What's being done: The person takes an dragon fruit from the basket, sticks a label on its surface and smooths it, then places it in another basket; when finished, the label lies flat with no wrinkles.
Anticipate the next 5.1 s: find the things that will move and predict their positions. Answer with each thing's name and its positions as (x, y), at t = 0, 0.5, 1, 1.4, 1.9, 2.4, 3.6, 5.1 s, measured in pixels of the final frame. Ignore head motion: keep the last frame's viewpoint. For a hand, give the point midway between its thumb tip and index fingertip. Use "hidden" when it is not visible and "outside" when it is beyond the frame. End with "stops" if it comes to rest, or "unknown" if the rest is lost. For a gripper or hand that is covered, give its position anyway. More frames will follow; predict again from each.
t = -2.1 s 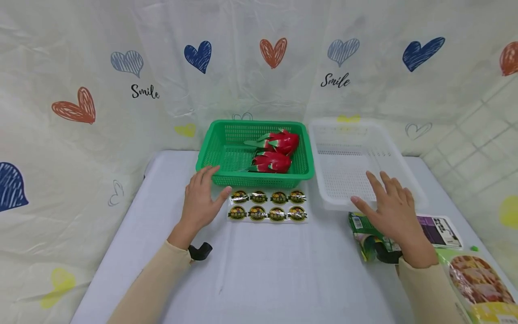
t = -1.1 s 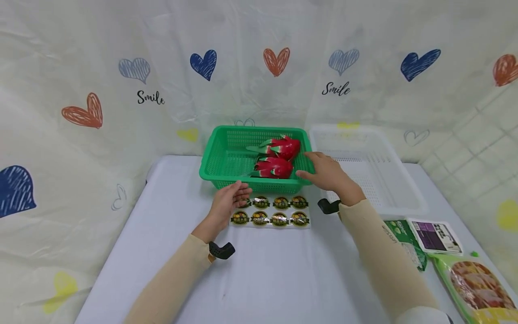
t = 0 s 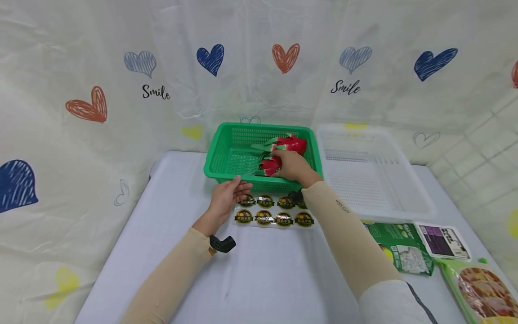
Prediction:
red dragon fruit: (274, 167) (275, 166) (276, 159) (282, 159) (287, 171) (290, 192) (288, 250) (295, 253)
left hand: (251, 180) (251, 180) (251, 180) (251, 180) (251, 180) (251, 180) (251, 178) (251, 201)
right hand: (278, 165) (279, 166) (280, 156) (287, 156) (295, 170) (300, 192) (297, 249) (291, 206)

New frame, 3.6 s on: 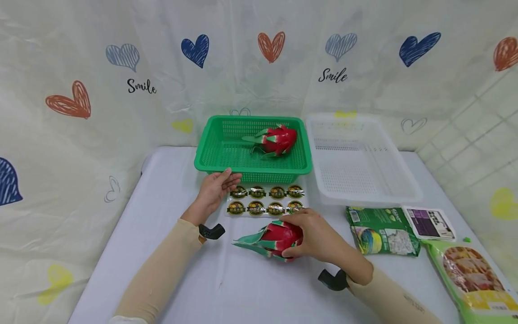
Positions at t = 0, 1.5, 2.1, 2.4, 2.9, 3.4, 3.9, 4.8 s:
oval black and gold label: (239, 192) (239, 192) (250, 189) (250, 190) (255, 189) (271, 201) (290, 219) (302, 229)
left hand: (241, 171) (242, 194) (250, 190) (251, 191) (250, 189) (243, 189) (288, 221) (300, 236)
right hand: (287, 238) (281, 197) (264, 189) (264, 190) (268, 186) (287, 198) (304, 215) (317, 235)

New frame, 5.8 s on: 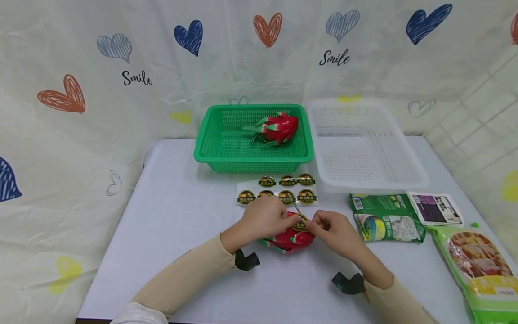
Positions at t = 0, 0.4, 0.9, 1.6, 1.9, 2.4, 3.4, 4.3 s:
left hand: (295, 224) (292, 222) (292, 230) (290, 232) (289, 233) (291, 229) (310, 141) (320, 146)
right hand: (318, 230) (316, 224) (316, 236) (320, 233) (319, 233) (314, 226) (289, 230) (293, 237)

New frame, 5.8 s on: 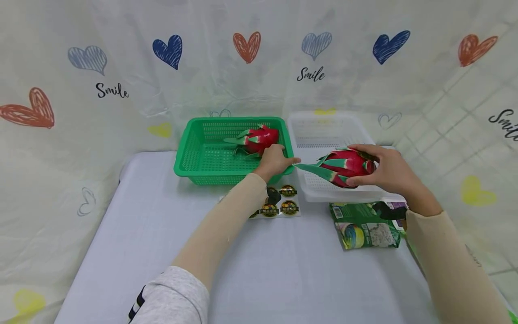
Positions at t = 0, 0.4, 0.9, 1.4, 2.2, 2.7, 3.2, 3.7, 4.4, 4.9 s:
red dragon fruit: (344, 168) (341, 158) (341, 159) (338, 163) (336, 167) stops
oval black and gold label: (364, 156) (358, 145) hidden hidden hidden (352, 159) stops
left hand: (300, 159) (301, 159) (301, 160) (301, 160) (300, 158) (294, 144) (261, 175) (238, 176) stops
right hand: (356, 164) (353, 154) (349, 154) (347, 158) (343, 157) (346, 145) (328, 144) (300, 139) (273, 131) (262, 134)

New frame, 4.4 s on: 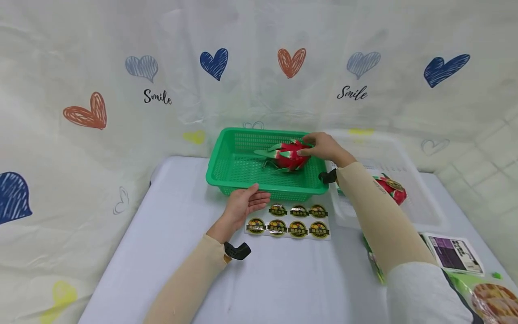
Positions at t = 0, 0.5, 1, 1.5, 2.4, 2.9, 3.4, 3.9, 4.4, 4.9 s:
red dragon fruit: (290, 156) (288, 155) (287, 156) (284, 158) (296, 159) (307, 186) (309, 227) (303, 261) (303, 267) (303, 267)
right hand: (307, 146) (295, 148) (296, 151) (292, 151) (308, 151) (321, 179) (319, 222) (313, 256) (311, 264) (313, 263)

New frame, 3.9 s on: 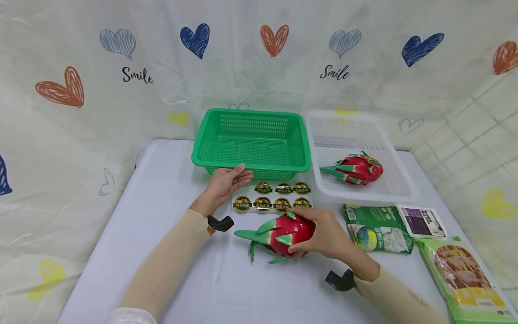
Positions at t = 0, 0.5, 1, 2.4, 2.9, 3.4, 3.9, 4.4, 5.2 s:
white sheet of oval stickers: (272, 197) (272, 197) (272, 197) (280, 203) (283, 202) (283, 204) (277, 199) stops
oval black and gold label: (263, 188) (263, 188) (263, 188) (270, 192) (275, 191) (277, 192) (287, 191) (300, 206) (305, 229)
left hand: (252, 167) (253, 166) (254, 170) (265, 192) (271, 190) (272, 189) (264, 187) (257, 185) (302, 229)
right hand: (295, 229) (293, 236) (294, 235) (292, 191) (290, 187) (288, 187) (299, 189) (313, 204) (315, 222)

